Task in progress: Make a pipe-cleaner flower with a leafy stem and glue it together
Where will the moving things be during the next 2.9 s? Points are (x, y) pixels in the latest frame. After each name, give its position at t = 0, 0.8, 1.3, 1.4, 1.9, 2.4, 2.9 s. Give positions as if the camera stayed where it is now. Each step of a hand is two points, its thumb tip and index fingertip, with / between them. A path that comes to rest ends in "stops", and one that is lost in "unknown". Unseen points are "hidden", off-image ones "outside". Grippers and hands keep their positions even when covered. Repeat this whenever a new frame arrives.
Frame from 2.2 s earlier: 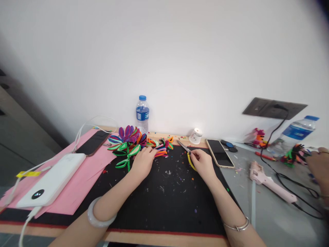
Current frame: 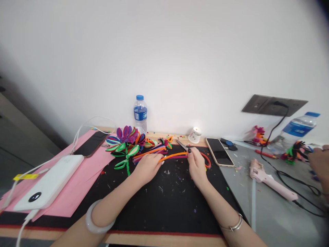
small bunch of orange and magenta pipe cleaners: (175, 156) (165, 182) (166, 183) (165, 184) (166, 184) (167, 188) (165, 193)
left hand: (162, 162)/(165, 159) (176, 175)/(173, 182) (175, 170)/(176, 180) (175, 170)/(175, 180) (175, 171)/(175, 180) (177, 174)/(173, 185) (176, 179)/(171, 189)
right hand: (189, 152)/(187, 158) (176, 160)/(182, 168) (176, 161)/(178, 165) (177, 161)/(177, 163) (177, 160)/(179, 163) (176, 162)/(176, 163) (175, 164)/(174, 165)

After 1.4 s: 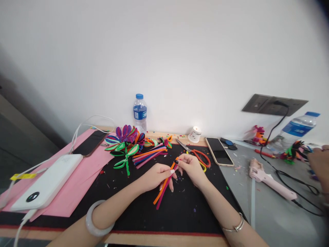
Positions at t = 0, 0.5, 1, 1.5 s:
small bunch of orange and magenta pipe cleaners: (166, 183) (166, 184) (167, 187) (165, 192)
left hand: (175, 170)/(176, 180) (175, 170)/(176, 179) (177, 174)/(173, 184) (177, 179)/(171, 189)

